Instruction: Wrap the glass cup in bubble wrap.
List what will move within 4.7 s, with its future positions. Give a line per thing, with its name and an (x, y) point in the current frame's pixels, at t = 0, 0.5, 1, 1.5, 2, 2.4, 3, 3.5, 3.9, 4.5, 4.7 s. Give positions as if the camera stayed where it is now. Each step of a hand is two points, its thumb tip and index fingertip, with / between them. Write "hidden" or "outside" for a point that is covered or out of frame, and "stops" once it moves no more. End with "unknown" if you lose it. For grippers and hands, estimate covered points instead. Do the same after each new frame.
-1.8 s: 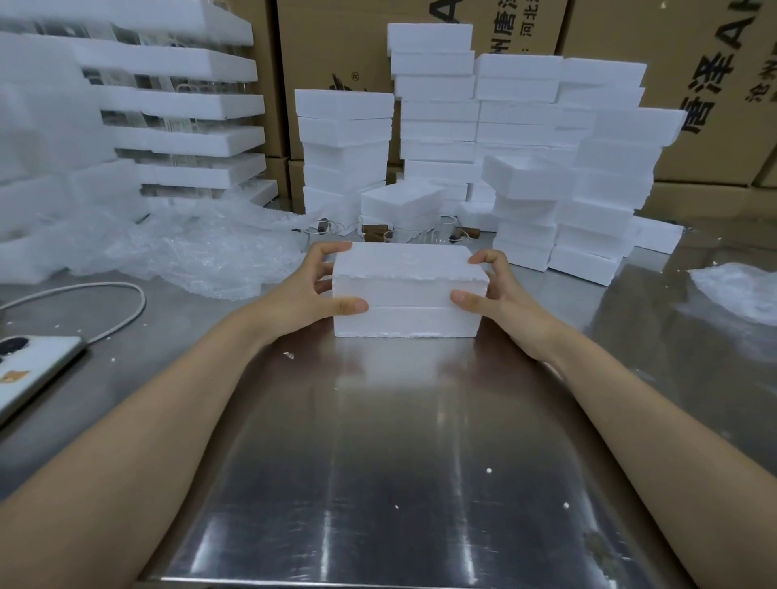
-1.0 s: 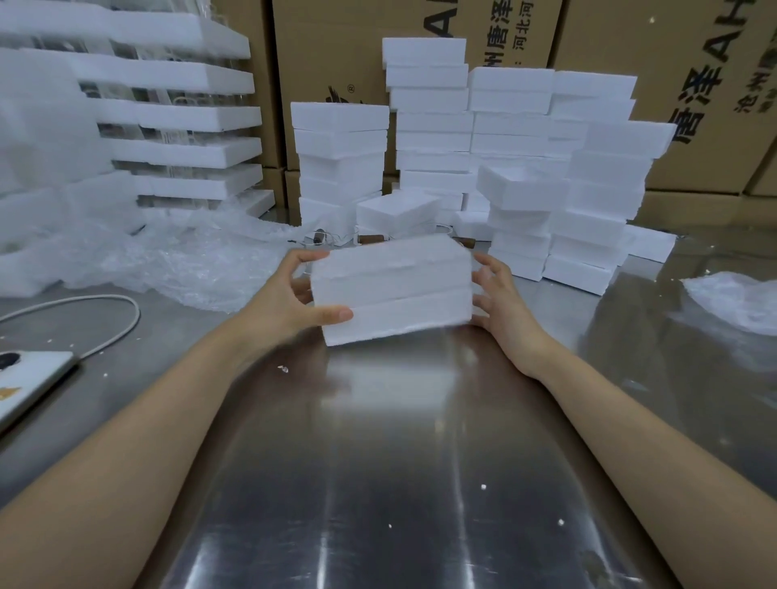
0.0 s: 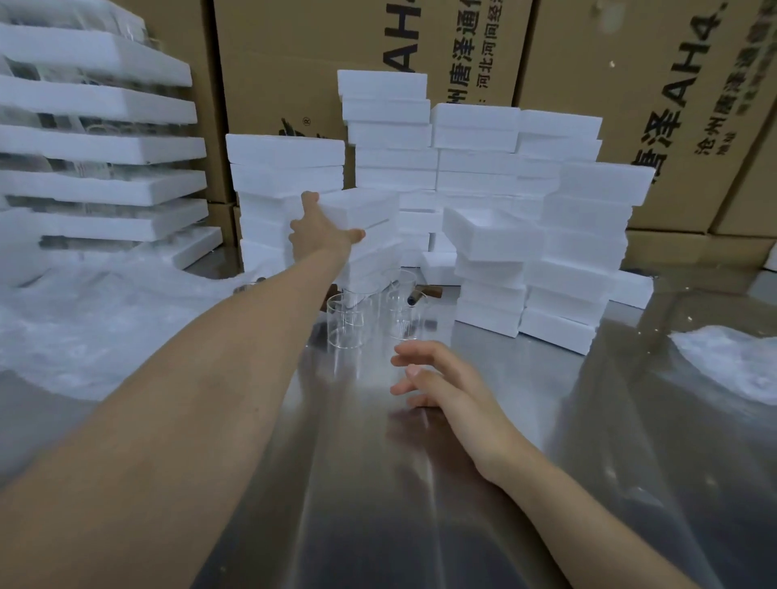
white foam box half: (492, 234) (492, 234) (492, 234) (492, 234) (424, 206) (340, 408) (365, 408) (371, 414) (356, 412) (356, 417) (349, 410)
white foam box half: (489, 271) (489, 271) (489, 271) (489, 271) (489, 271) (489, 271) (475, 265) (473, 243) (448, 323) (393, 364) (454, 410)
left hand: (363, 227)/(318, 198) (346, 230)/(319, 218) (338, 392)/(306, 423) (346, 390)/(315, 416) (327, 351)/(326, 390) (250, 339)/(265, 336) (308, 368)/(318, 330) (319, 361)/(324, 335) (300, 369)/(314, 335) (304, 365)/(319, 347) (298, 360)/(309, 346)
right hand: (406, 366)/(394, 353) (412, 368)/(398, 359) (417, 379)/(402, 374) (500, 292)/(471, 219) (444, 293)/(453, 245) (363, 489)/(374, 422) (482, 286)/(480, 241) (491, 257)/(477, 221) (532, 303)/(587, 246) (459, 372)/(462, 363) (486, 369)/(488, 343)

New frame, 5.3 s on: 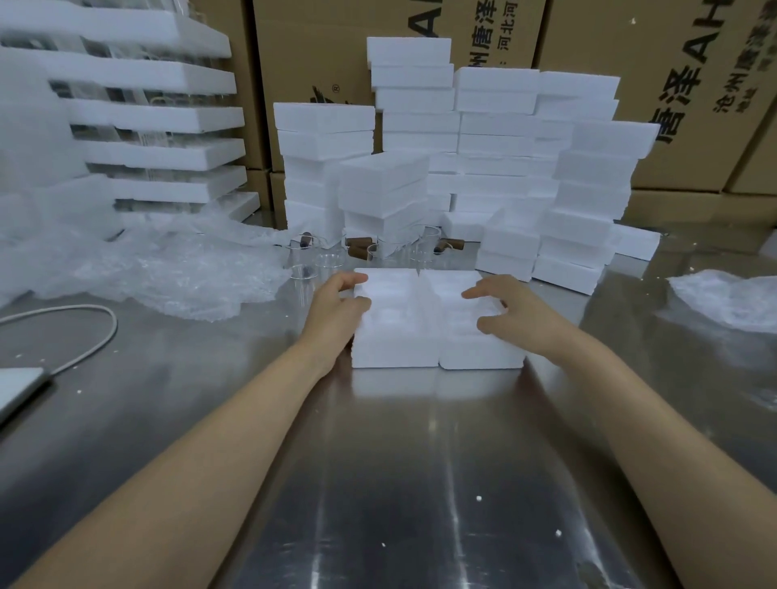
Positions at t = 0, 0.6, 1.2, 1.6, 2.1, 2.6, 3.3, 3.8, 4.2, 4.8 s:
white foam box half: (395, 319) (366, 319) (380, 319) (381, 318) (364, 306) (391, 330) stops
white foam box half: (471, 319) (447, 319) stops
glass cup with wooden handle: hidden hidden (464, 258) (487, 241) (478, 231) (415, 238) (423, 265) (415, 246) (416, 255) (421, 246)
left hand: (364, 299)/(366, 274) (324, 272)/(329, 273) (337, 280)/(348, 275) (330, 263)/(344, 270) (444, 332)/(435, 316) (415, 261)/(392, 239) (420, 289)/(399, 248) (403, 287)/(393, 218) (388, 292)/(388, 225) (390, 284)/(377, 214)
right hand: (479, 320)/(461, 290) (486, 275)/(478, 261) (460, 269)/(460, 259) (489, 260)/(500, 256) (479, 258)/(490, 245) (423, 270)/(441, 222) (411, 290)/(440, 244) (451, 264)/(443, 239) (466, 250)/(460, 235) (468, 246)/(461, 244)

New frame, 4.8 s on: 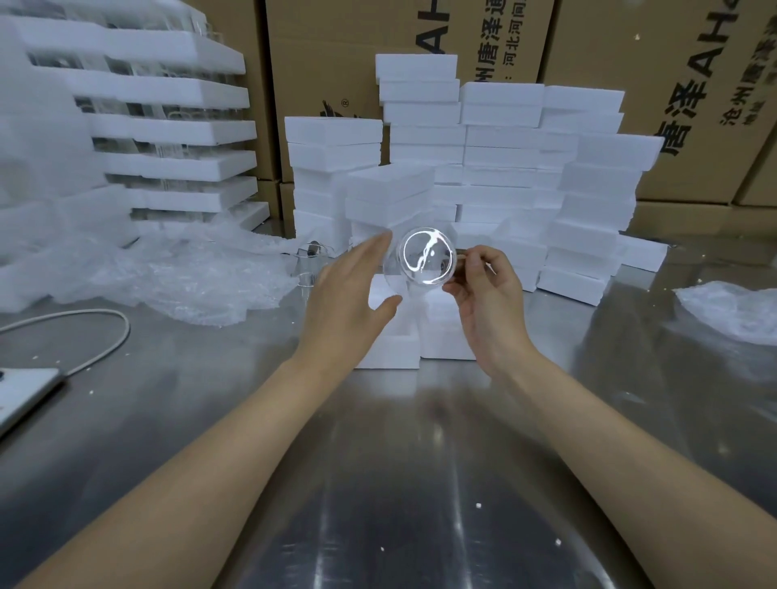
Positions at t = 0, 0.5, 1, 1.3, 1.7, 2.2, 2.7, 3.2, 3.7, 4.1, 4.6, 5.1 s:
glass cup with wooden handle: (425, 255) (403, 279) (404, 279) (405, 280) (405, 282) (400, 274) (408, 266) (404, 269) (380, 251) (387, 247) (414, 244) (442, 259)
left hand: (394, 292)/(382, 224) (412, 307)/(384, 249) (407, 301)/(384, 246) (390, 306)/(384, 248) (387, 308)/(385, 251) (399, 302)/(384, 250) (405, 293)/(381, 237) (406, 297)/(389, 242) (406, 275)/(357, 220) (357, 245)/(403, 255) (370, 244)/(406, 281) (271, 294)/(272, 312)
right hand: (471, 255)/(463, 254) (453, 274)/(443, 271) (455, 275)/(445, 260) (454, 278)/(445, 257) (454, 280)/(444, 260) (441, 269)/(445, 248) (415, 281)/(412, 261) (413, 286)/(415, 254) (407, 276)/(408, 242) (406, 276)/(418, 236) (414, 258)/(445, 210) (421, 262)/(456, 249)

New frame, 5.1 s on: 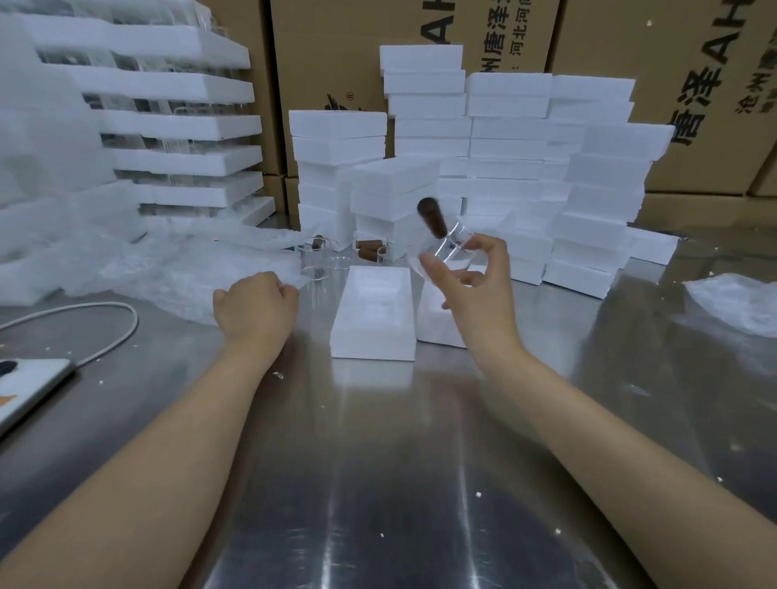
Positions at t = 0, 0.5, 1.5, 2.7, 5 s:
glass cup with wooden handle: (444, 250) (424, 270) (428, 262) (460, 228) (418, 249)
bubble wrap bag: (249, 264) (302, 220) (402, 209) (442, 225) (438, 269)
left hand: (275, 286)/(276, 304) (324, 244)/(334, 225) (391, 264)/(416, 246) (435, 314)/(430, 325) (395, 271)/(364, 212)
right hand: (423, 254)/(458, 240) (432, 247)/(435, 251) (453, 247)/(448, 263) (448, 267)/(483, 272) (416, 296)/(419, 292)

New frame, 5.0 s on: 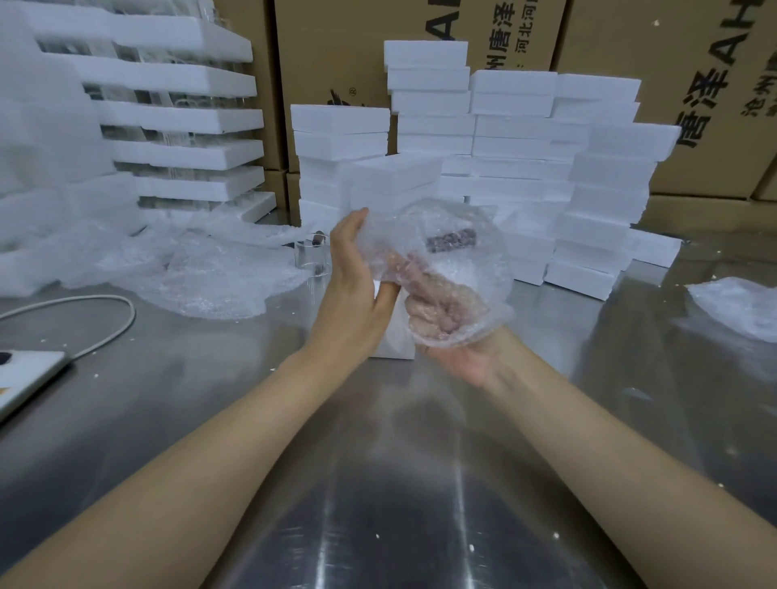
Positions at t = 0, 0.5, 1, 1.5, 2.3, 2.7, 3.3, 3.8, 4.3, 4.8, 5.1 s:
glass cup with wooden handle: (419, 247) (334, 230) (383, 289) (425, 256) (414, 269) (413, 281) (414, 283) (413, 281) (418, 261) (401, 246) (430, 272)
bubble wrap bag: (439, 267) (359, 237) (384, 323) (437, 247) (414, 260) (413, 275) (414, 281) (413, 280) (418, 259) (401, 246) (430, 272)
left hand: (396, 269)/(365, 208) (319, 241)/(298, 226) (376, 266)/(388, 235) (400, 254)/(398, 247) (406, 242)/(394, 276) (431, 272)/(408, 277) (431, 282)/(405, 294) (411, 266)/(411, 251) (406, 240)/(402, 192) (395, 237)/(387, 189) (425, 272)/(433, 202)
right hand: (416, 294)/(420, 290) (431, 301)/(415, 284) (379, 276)/(373, 257) (448, 241)/(456, 234) (377, 292)/(393, 255) (378, 313)/(376, 273) (384, 327)/(378, 273) (376, 316)/(384, 279) (382, 284)/(421, 225) (423, 249)/(451, 204) (460, 233)/(419, 243)

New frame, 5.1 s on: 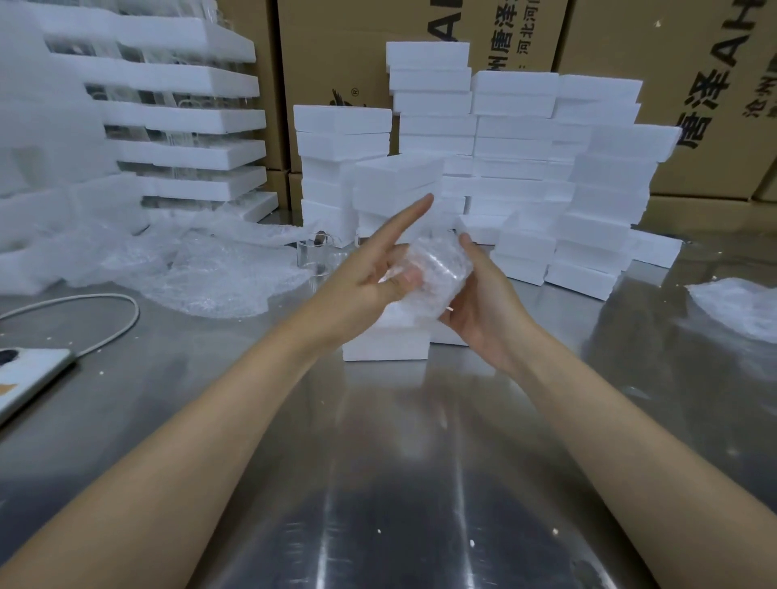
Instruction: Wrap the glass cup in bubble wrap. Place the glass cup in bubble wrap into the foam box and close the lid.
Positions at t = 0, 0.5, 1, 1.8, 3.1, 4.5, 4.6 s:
glass cup with wooden handle: (431, 272) (413, 273) (413, 278) (409, 291) (429, 290) (386, 297) (387, 296)
bubble wrap bag: (431, 272) (416, 270) (416, 273) (411, 287) (431, 290) (388, 297) (388, 296)
left hand: (426, 272)/(434, 202) (400, 271)/(428, 238) (410, 260)/(404, 209) (394, 256)/(388, 196) (428, 253)/(413, 200) (386, 308)/(378, 262) (387, 310)/(380, 268)
right hand: (461, 234)/(421, 243) (426, 256)/(457, 224) (420, 258)/(449, 219) (404, 273)/(401, 238) (405, 300)/(461, 195) (326, 388)/(300, 375) (326, 386)/(301, 374)

